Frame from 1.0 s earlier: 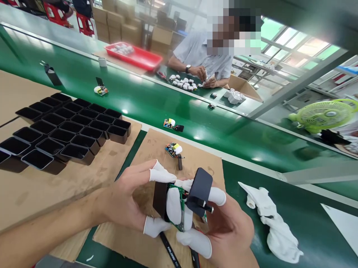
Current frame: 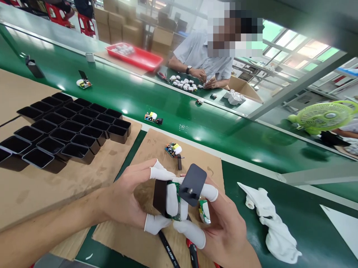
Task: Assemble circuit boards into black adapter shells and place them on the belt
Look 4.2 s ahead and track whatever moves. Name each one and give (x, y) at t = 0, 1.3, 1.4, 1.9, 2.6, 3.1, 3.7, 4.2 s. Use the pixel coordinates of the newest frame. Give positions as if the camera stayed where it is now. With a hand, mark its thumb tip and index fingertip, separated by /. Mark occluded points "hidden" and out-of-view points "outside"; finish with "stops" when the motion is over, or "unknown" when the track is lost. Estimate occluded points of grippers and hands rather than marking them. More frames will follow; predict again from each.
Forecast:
black adapter shell: (160, 197) (162, 201) (162, 201) (161, 196) (161, 191) (160, 189) (159, 188) (161, 186)
circuit board with black plug cap: (176, 200) (169, 202) (169, 202) (169, 200) (168, 194) (170, 190) stops
left hand: (171, 219)/(180, 184) (170, 232)/(171, 187) (170, 234)/(171, 187) (168, 224)/(170, 186) (162, 206)/(167, 183) (166, 202)/(170, 177) (165, 198)/(172, 180) (163, 198)/(171, 173)
right hand: (170, 225)/(179, 179) (162, 243)/(168, 184) (159, 234)/(167, 180) (158, 222)/(167, 173) (160, 206)/(169, 170) (165, 200)/(173, 169) (160, 198)/(168, 172) (191, 190)/(182, 165)

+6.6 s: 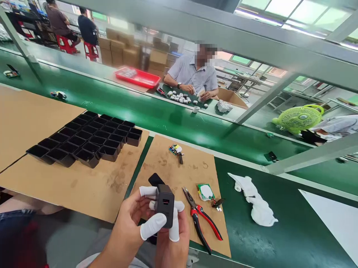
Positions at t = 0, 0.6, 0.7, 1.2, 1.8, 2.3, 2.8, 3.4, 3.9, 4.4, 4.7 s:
black adapter shell: (164, 206) (145, 201) (145, 202) (143, 203) (144, 204) (144, 206) (142, 208) (143, 210) (144, 204) (153, 198) (152, 198)
circuit board with black plug cap: (157, 183) (139, 184) (140, 184) (133, 183) (132, 187) (133, 190) (130, 192) (142, 188) (141, 184) (155, 194) (154, 193)
black tweezers: hidden (178, 218) (181, 222) (173, 224) (166, 223) (162, 227) (160, 229) (181, 226) (173, 193) stops
left hand: (165, 216)/(158, 193) (151, 209)/(140, 192) (151, 211)/(139, 193) (147, 211)/(136, 194) (148, 210)/(139, 195) (146, 214)/(137, 199) (143, 216)/(133, 202) (147, 219)/(139, 199) (148, 212)/(138, 194) (146, 207)/(143, 192) (147, 204)/(151, 190)
right hand: (169, 209)/(166, 201) (173, 212)/(171, 211) (171, 214)/(168, 208) (167, 216)/(157, 210) (161, 211)/(155, 206) (157, 213)/(151, 229) (157, 216)/(153, 235) (177, 216)/(169, 205) (163, 216)/(161, 201) (155, 205)/(158, 192) (158, 204)/(157, 194)

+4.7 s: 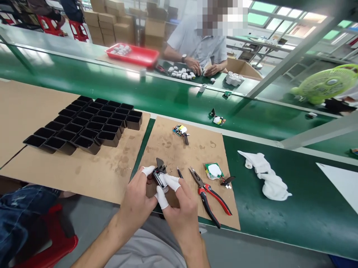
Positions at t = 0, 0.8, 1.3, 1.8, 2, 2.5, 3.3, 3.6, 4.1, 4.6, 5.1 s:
black adapter shell: (159, 181) (154, 186) (150, 184) (150, 180) (151, 181) (153, 188) (186, 187) (163, 181) (157, 176) (176, 176) (121, 169)
circuit board with black plug cap: (161, 176) (167, 181) (165, 179) (165, 176) (164, 176) (168, 181) hidden hidden hidden hidden hidden
left hand: (154, 187)/(157, 173) (161, 192)/(162, 177) (156, 191)/(160, 178) (155, 193)/(159, 187) (156, 189)/(158, 186) (155, 196)/(160, 187) (157, 183)/(154, 174) (150, 179)/(150, 174) (149, 179)/(151, 174) (149, 180)/(153, 177) (142, 154)/(138, 168)
right hand: (165, 187)/(164, 177) (172, 190)/(165, 180) (165, 190)/(159, 186) (173, 193)/(161, 191) (171, 192)/(164, 196) (175, 196)/(164, 200) (197, 182)/(189, 176) (173, 187)/(172, 182) (173, 187)/(167, 177) (194, 179)/(191, 174) (167, 179)/(163, 172)

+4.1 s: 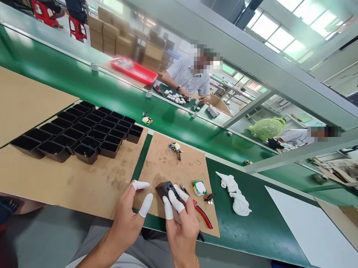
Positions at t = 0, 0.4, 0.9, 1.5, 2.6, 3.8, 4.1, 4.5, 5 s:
black adapter shell: (165, 191) (175, 188) (142, 183) (169, 146) (135, 108) stops
circuit board with black plug cap: (175, 147) (175, 147) (175, 147) (175, 147) (182, 146) (191, 168) (191, 168) (191, 170) (206, 160)
left hand: (147, 192)/(148, 187) (147, 193)/(151, 190) (151, 170)/(143, 182) (151, 174)/(147, 184) (147, 169)/(145, 170) (167, 195)/(181, 165) (163, 195)/(176, 167) (164, 181)/(166, 162) (169, 182)/(171, 171)
right hand: (168, 201)/(164, 191) (186, 194)/(182, 189) (166, 193)/(160, 186) (176, 150)/(179, 149) (176, 148)/(180, 146) (196, 169)/(185, 160) (196, 170)/(186, 159) (195, 172)/(186, 162) (212, 159)/(201, 154)

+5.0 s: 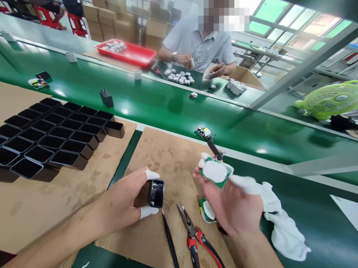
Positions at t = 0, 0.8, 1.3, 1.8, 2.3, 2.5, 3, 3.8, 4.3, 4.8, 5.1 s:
circuit board with black plug cap: (215, 172) (202, 125) (191, 116) (208, 175) (189, 203) (180, 211) (171, 208) (169, 209) (161, 201) (168, 203) (172, 205)
black adapter shell: (156, 193) (158, 197) (158, 195) (158, 193) (161, 202) (161, 202) (155, 203) (154, 202) (154, 201) (161, 198) (157, 207)
circuit board with black plug cap: (203, 133) (187, 127) (178, 120) (166, 159) stops
left hand: (156, 204)/(160, 186) (161, 213)/(163, 186) (160, 212)/(162, 185) (162, 211)/(160, 180) (164, 214)/(167, 182) (164, 216)/(167, 182) (162, 213)/(169, 181) (162, 214)/(169, 182) (163, 216)/(166, 183) (163, 210)/(164, 182) (164, 220)/(169, 188)
right hand: (228, 169)/(207, 159) (190, 127)/(197, 125) (177, 128)/(185, 121) (212, 160)/(192, 165) (191, 232)/(186, 177) (186, 244)/(184, 185) (176, 249)/(186, 188) (175, 249)/(185, 191) (156, 238)/(167, 190) unknown

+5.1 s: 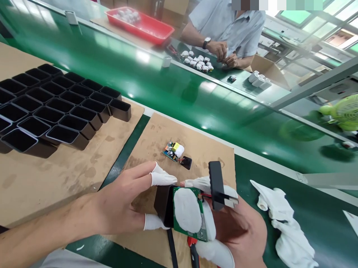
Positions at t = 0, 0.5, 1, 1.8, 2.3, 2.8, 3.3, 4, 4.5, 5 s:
circuit board with black plug cap: (189, 211) (182, 209) (180, 208) (178, 208) (177, 205) (179, 208) (178, 204) (189, 215) (182, 215) hidden
left hand: (169, 219)/(180, 186) (169, 216)/(177, 183) (171, 218)/(176, 183) (172, 220)/(176, 185) (167, 213)/(175, 186) (172, 222)/(182, 188) (173, 225)/(180, 188) (170, 220)/(183, 190) (171, 220)/(178, 189) (168, 218)/(183, 184)
right hand: (188, 243)/(199, 184) (181, 244)/(196, 191) (177, 232)/(197, 191) (171, 232)/(180, 197) (168, 229)/(176, 190) (170, 238)/(189, 195) (168, 231)/(185, 184) (192, 246)/(204, 186) (168, 247)/(184, 197) unknown

